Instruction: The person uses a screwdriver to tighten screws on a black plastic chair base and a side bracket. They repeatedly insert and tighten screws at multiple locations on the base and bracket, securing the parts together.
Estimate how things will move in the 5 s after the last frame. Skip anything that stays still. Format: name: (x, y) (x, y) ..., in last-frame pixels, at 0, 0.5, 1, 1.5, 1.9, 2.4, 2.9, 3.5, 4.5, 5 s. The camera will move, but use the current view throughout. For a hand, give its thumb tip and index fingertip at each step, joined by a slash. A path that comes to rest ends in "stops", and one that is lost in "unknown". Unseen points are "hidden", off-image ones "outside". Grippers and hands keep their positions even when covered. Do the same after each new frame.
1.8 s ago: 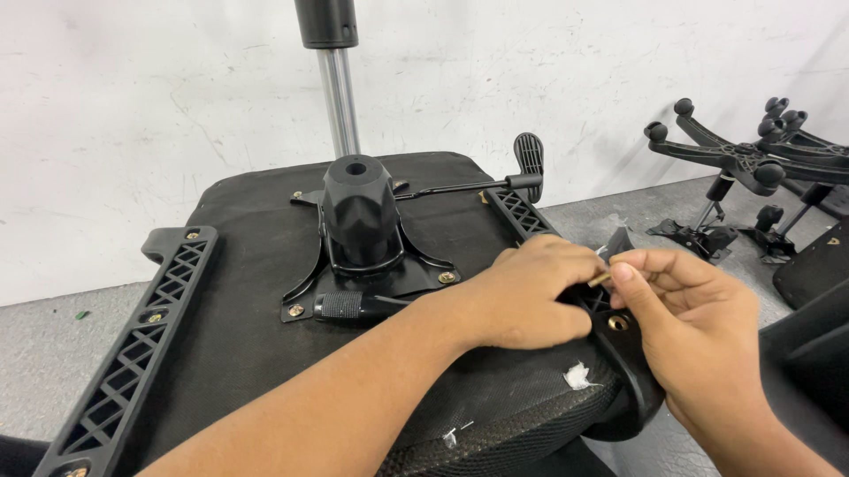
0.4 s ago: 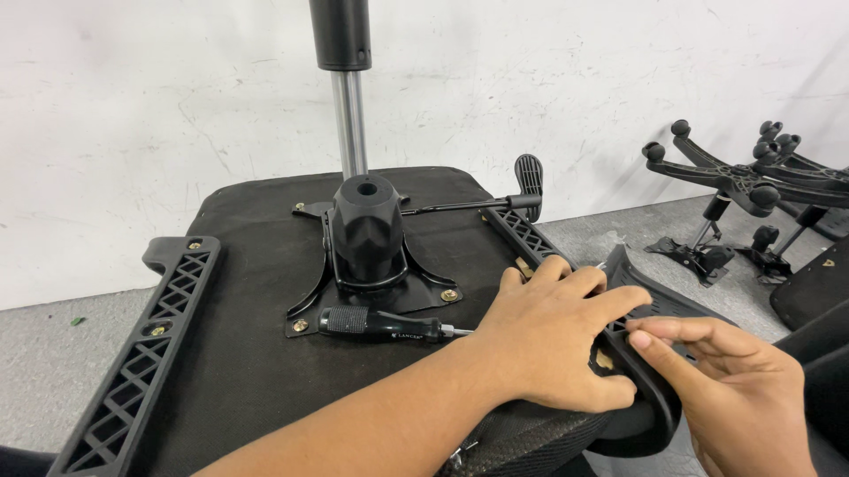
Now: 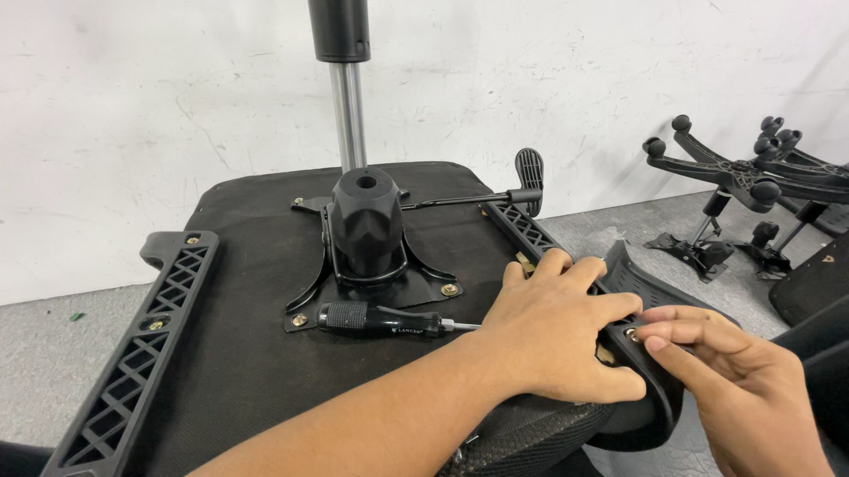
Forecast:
black-handled screwdriver: (394, 321) (394, 321) (394, 321) (394, 321) (394, 321) (394, 321) (394, 321) (394, 321) (394, 321) (380, 309)
brass screw: (634, 337) (637, 334) (632, 315) (630, 322) (624, 331) (621, 331) (615, 335) (617, 336) hidden hidden
black lattice armrest bracket: (541, 244) (542, 244) (536, 237) (533, 236) (529, 238) (524, 236) (528, 237) (535, 250) (644, 387) (521, 234)
left hand: (622, 392)/(629, 313) (618, 388)/(622, 296) (600, 331)/(607, 292) (583, 323)/(596, 294) (583, 338)/(594, 305) (576, 326)/(588, 307) (588, 329)/(598, 312) (628, 363)/(610, 335) (624, 354)/(623, 296) (620, 352)/(621, 319)
right hand: (659, 343)/(651, 332) (672, 329)/(647, 326) (651, 304)/(630, 304) (645, 308)/(628, 309) (644, 322)/(633, 318) (636, 320)/(629, 311) (633, 329)/(623, 324) (629, 323)/(621, 321) (418, 300)/(405, 286) (405, 321)/(395, 304)

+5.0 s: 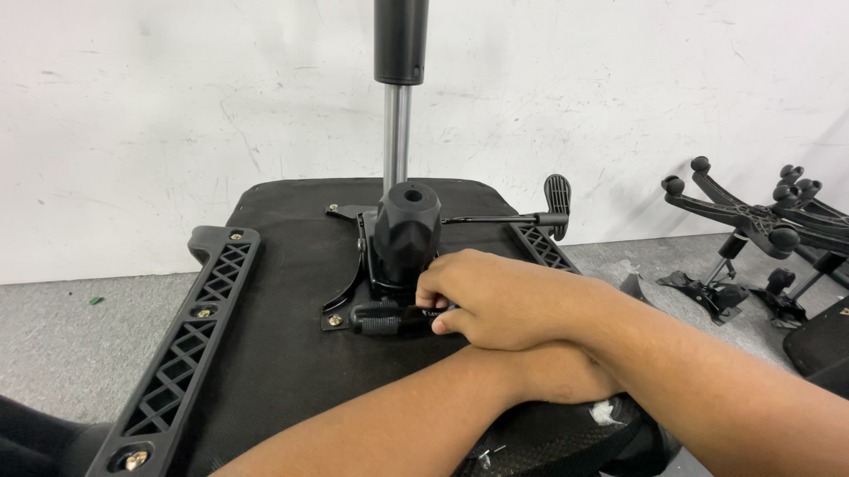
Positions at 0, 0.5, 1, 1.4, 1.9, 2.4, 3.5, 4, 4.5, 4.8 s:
black-handled screwdriver: (419, 318) (506, 216) (690, 184) (778, 217) (752, 254) (758, 254) (753, 263) (749, 259) (750, 254) (742, 256)
black lattice armrest bracket: (550, 257) (663, 405) (566, 280) stops
left hand: (643, 381)/(643, 349) (643, 386)/(638, 357) (643, 399)/(645, 370) (646, 398)/(640, 369) (654, 392)/(638, 364) (638, 374)/(638, 359) (677, 415)/(637, 364) (673, 412)/(645, 371) (674, 411)/(643, 372) (676, 422)/(642, 378)
right hand: (438, 332)/(427, 314) (505, 244)/(494, 212) (678, 194)/(671, 177) (784, 188)/(767, 184) (754, 225)/(738, 220) (765, 229)/(747, 220) (756, 220)/(821, 145) (763, 209)/(809, 143) (768, 188)/(794, 142) (803, 184)/(805, 140)

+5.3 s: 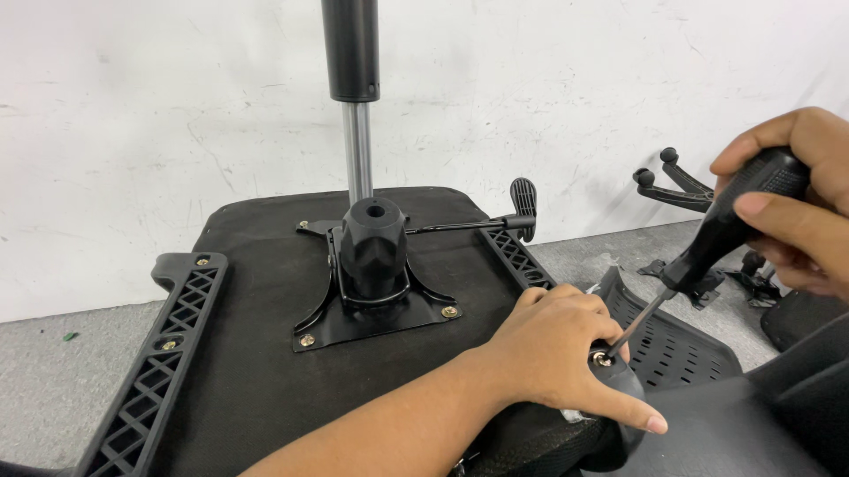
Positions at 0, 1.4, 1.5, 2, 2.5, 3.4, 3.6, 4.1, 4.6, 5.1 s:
black-handled screwdriver: (703, 252) (677, 247) (677, 244) (655, 248) (669, 243) (673, 258) (662, 251) (687, 247) stops
left hand: (647, 443)/(609, 369) (636, 440)/(607, 370) (634, 438)/(609, 369) (639, 440)/(608, 369) (622, 366)/(605, 370) (617, 373)/(618, 355) stops
right hand: (738, 194)/(729, 172) (665, 187)/(712, 214) (668, 169)/(679, 198) (639, 199)/(654, 220) (645, 160)/(647, 189) (674, 220)/(677, 231) (642, 202)/(667, 216) (705, 214)/(682, 207) (672, 203)/(689, 224) (700, 212)/(679, 199)

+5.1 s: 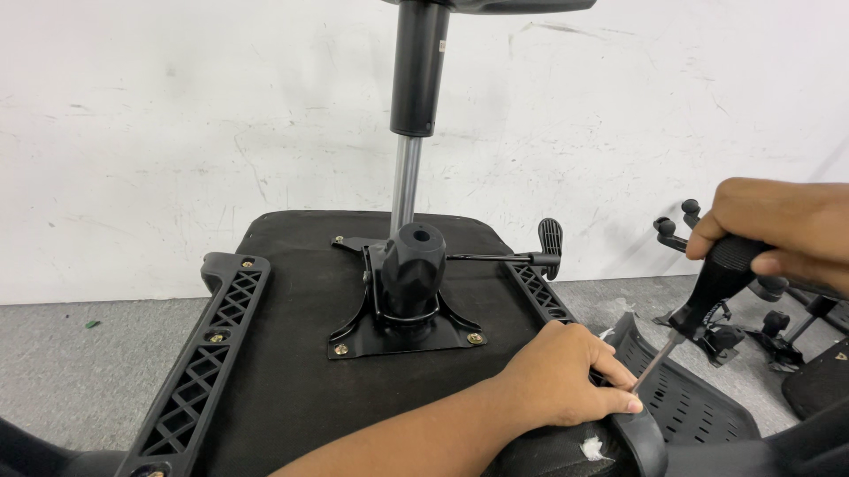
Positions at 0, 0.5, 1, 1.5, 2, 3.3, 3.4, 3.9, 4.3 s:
right hand: (722, 267)/(701, 251) (684, 266)/(709, 279) (760, 296)/(704, 265) (732, 313)/(693, 277) (712, 297)/(700, 276) (692, 261)/(738, 281) (687, 256)/(735, 275) (734, 270)/(689, 271) (696, 264)/(694, 276)

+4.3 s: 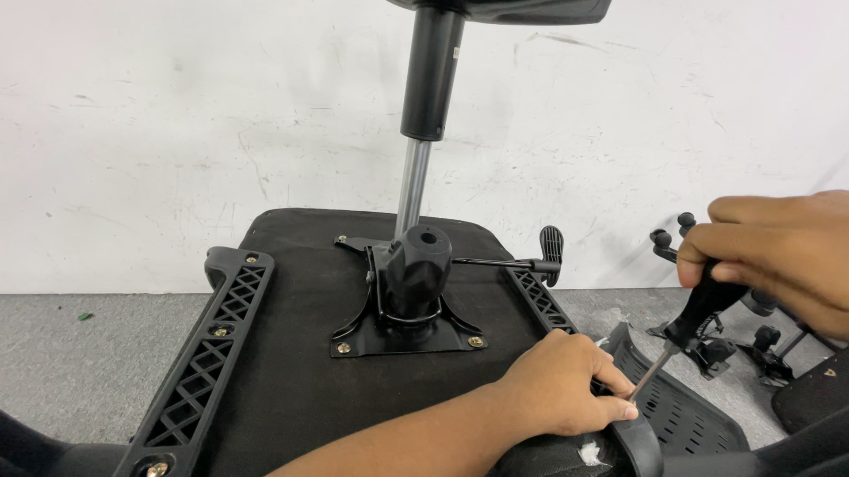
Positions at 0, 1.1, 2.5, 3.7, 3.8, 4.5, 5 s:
black-handled screwdriver: (696, 311) (705, 321) (715, 315) (719, 318) (718, 314) (742, 334) (749, 320)
black lattice armrest bracket: (553, 318) (555, 318) (557, 316) (562, 319) (563, 319) (569, 325) (570, 314)
left hand: (631, 419)/(633, 406) (632, 419)/(635, 403) (633, 416)/(636, 402) (642, 447)/(633, 395) (643, 474)/(628, 398) outside/(634, 388) (606, 462)/(637, 375)
right hand: (700, 279)/(698, 289) (704, 281)/(708, 290) (719, 268)/(723, 272) (738, 292)/(720, 274) (750, 292)/(730, 274) (743, 270)/(762, 294) (771, 273)/(780, 270)

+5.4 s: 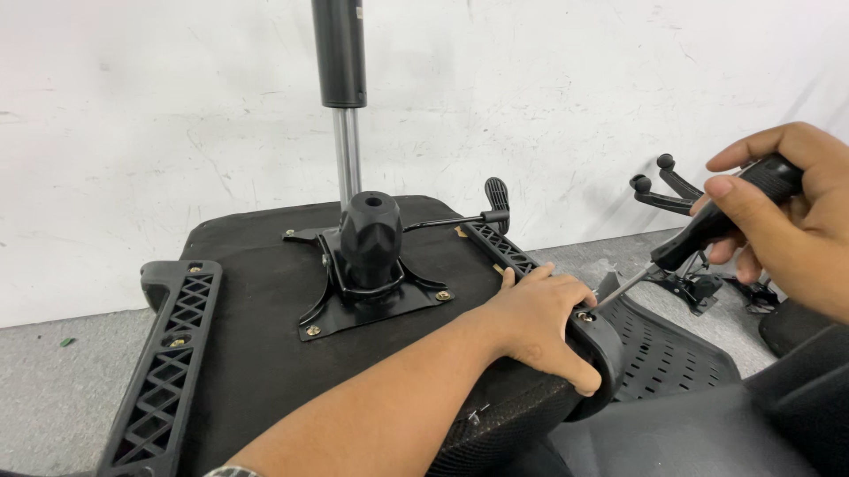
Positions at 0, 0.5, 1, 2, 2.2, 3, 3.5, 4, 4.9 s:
black-handled screwdriver: (691, 238) (661, 227) (638, 224) (636, 224) (631, 222) (631, 217) (640, 219) (634, 222) (629, 216)
left hand: (576, 389)/(588, 309) (604, 389)/(578, 314) (607, 391)/(576, 320) (604, 391)/(575, 320) (607, 390)/(576, 320) (604, 389)/(574, 322) (601, 400)/(582, 316) stops
right hand: (726, 178)/(734, 169) (680, 172)/(701, 117) (690, 170)/(675, 116) (648, 144)/(656, 110) (661, 154)/(661, 123) (650, 158)/(658, 121) (662, 162)/(663, 116) (637, 164)/(651, 119) (657, 161)/(650, 114)

